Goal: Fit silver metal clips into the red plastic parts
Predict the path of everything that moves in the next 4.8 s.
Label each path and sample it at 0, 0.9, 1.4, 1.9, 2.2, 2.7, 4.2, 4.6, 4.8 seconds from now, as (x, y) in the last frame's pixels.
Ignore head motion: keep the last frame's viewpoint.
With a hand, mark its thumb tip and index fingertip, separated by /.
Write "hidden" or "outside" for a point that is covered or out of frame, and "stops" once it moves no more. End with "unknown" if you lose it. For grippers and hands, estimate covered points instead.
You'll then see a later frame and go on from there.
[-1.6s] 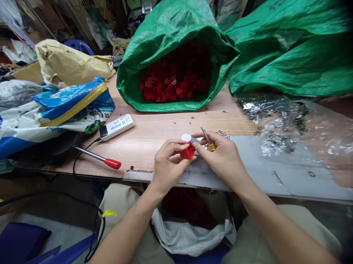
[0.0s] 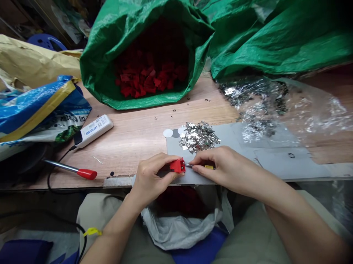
red plastic part: (178, 166) (177, 168) (178, 166) (178, 167) (179, 166) (152, 147) (139, 149) (183, 196) hidden
small yellow-handled screwdriver: (203, 166) (202, 167) (202, 166) (202, 167) (197, 167) (199, 147) (167, 157) (180, 108) (164, 83)
left hand: (181, 171)/(183, 161) (181, 171)/(183, 161) (181, 172)/(182, 162) (179, 171)/(183, 160) (180, 171)/(183, 160) (149, 142)/(152, 137) (130, 142)/(140, 155) (183, 198)/(183, 195) (185, 192)/(190, 189)
right hand: (194, 166)/(192, 172) (193, 165)/(193, 173) (194, 165)/(194, 173) (193, 165)/(193, 173) (193, 166)/(194, 175) (187, 156)/(180, 144) (155, 152)/(140, 146) (164, 109)/(170, 99) (156, 89)/(159, 81)

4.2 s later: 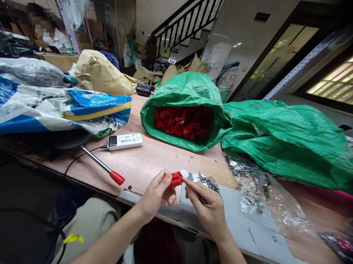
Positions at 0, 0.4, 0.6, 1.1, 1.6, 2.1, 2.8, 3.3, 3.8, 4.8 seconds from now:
red plastic part: (175, 180) (184, 241) hidden hidden hidden hidden hidden hidden hidden hidden
red plastic part: hidden hidden hidden (184, 147) (187, 187) (188, 192) (186, 185) (182, 192) (182, 192) (185, 188)
small yellow-handled screwdriver: (200, 197) (206, 163) (194, 136) (191, 159) (246, 189) (221, 178) (221, 185) (209, 183) (206, 184) (203, 185)
silver metal clip: hidden hidden hidden hidden hidden hidden (206, 177) (192, 180) stops
left hand: (172, 172)/(172, 185) (184, 242)/(183, 240) (179, 239)/(183, 237) (179, 181)/(177, 162) (194, 196)/(190, 185) (192, 199)/(191, 189) (191, 192)/(185, 184) (191, 187)/(188, 186) (190, 186)/(187, 190) (184, 188)/(192, 181)
right hand: (187, 188)/(180, 179) (197, 158)/(198, 151) (187, 137)/(190, 133) (182, 153)/(182, 154) (231, 181)/(224, 182) (214, 178)/(211, 178) (209, 178)/(207, 175) (197, 178)/(196, 175) (194, 179)/(193, 178) (190, 182)/(189, 178)

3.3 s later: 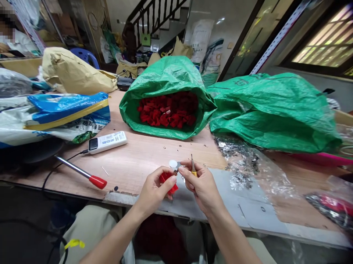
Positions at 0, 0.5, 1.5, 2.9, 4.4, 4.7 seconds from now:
red plastic part: (168, 183) (167, 183) (170, 179) (179, 191) (174, 183) (175, 185)
small yellow-handled screwdriver: (194, 169) (191, 170) (187, 173) (222, 169) (191, 178) (190, 180)
left hand: (176, 177)/(175, 176) (174, 176)/(173, 181) (170, 178)/(174, 171) (180, 194)/(186, 183) (177, 185)/(177, 176) (176, 185)/(179, 179)
right hand: (180, 166)/(181, 164) (177, 168)/(179, 166) (174, 171)/(175, 167) (208, 166)/(208, 168) (182, 175)/(188, 184) (181, 176)/(185, 185)

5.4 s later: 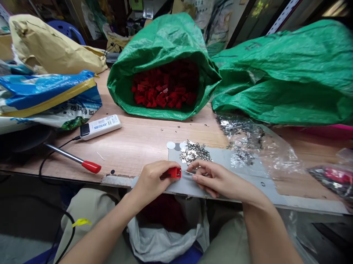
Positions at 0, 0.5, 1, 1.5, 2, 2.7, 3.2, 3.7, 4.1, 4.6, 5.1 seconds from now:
red plastic part: (175, 173) (177, 172) (177, 173) (177, 173) (177, 173) (177, 173) (177, 173) (177, 173) (177, 173) (162, 155) (161, 156)
small yellow-handled screwdriver: (196, 175) (193, 175) (195, 176) (192, 174) (196, 177) (196, 177) (193, 173) (194, 176) (195, 178) (190, 168) (184, 170)
left hand: (175, 175)/(182, 168) (178, 175)/(184, 167) (177, 176)/(185, 168) (178, 177)/(184, 168) (177, 176)/(184, 168) (177, 177)/(184, 169) (178, 177)/(183, 168) (178, 176)/(185, 168) (179, 177)/(185, 168) (160, 147)/(163, 157) (159, 147)/(164, 158)
right hand: (191, 175)/(188, 174) (188, 175)/(190, 178) (186, 175)/(188, 179) (189, 177)/(182, 175) (190, 177)/(183, 179) (189, 175)/(184, 178) (188, 176)/(186, 178) (189, 176)/(185, 180) (189, 177)/(185, 181) (180, 169)/(173, 152) (175, 164)/(162, 152)

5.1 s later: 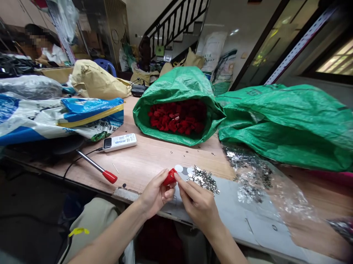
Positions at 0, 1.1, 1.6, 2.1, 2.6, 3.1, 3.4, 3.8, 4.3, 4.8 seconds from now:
red plastic part: (170, 177) (183, 219) hidden hidden hidden hidden hidden hidden hidden hidden
red plastic part: hidden hidden hidden hidden hidden (172, 145) (174, 176) (173, 176) (173, 173) (175, 172)
small yellow-handled screwdriver: (190, 194) (200, 180) (204, 183) (285, 183) (185, 130) (184, 146) (204, 169) (254, 182) (240, 172) (238, 170)
left hand: (170, 168)/(172, 179) (191, 228)/(184, 215) outside/(184, 251) (190, 241)/(193, 232) (182, 181)/(181, 179) (173, 171)/(163, 150) (178, 180)/(179, 171) (179, 180)/(179, 172) (178, 178)/(176, 169) (178, 177)/(176, 168)
right hand: (182, 187)/(172, 174) (191, 173)/(188, 166) (197, 176)/(191, 168) (268, 171)/(266, 170) (181, 133)/(183, 133) (173, 143)/(173, 148) (196, 166)/(195, 174) (247, 182)/(242, 182) (236, 175)/(235, 177) (227, 169)/(226, 172)

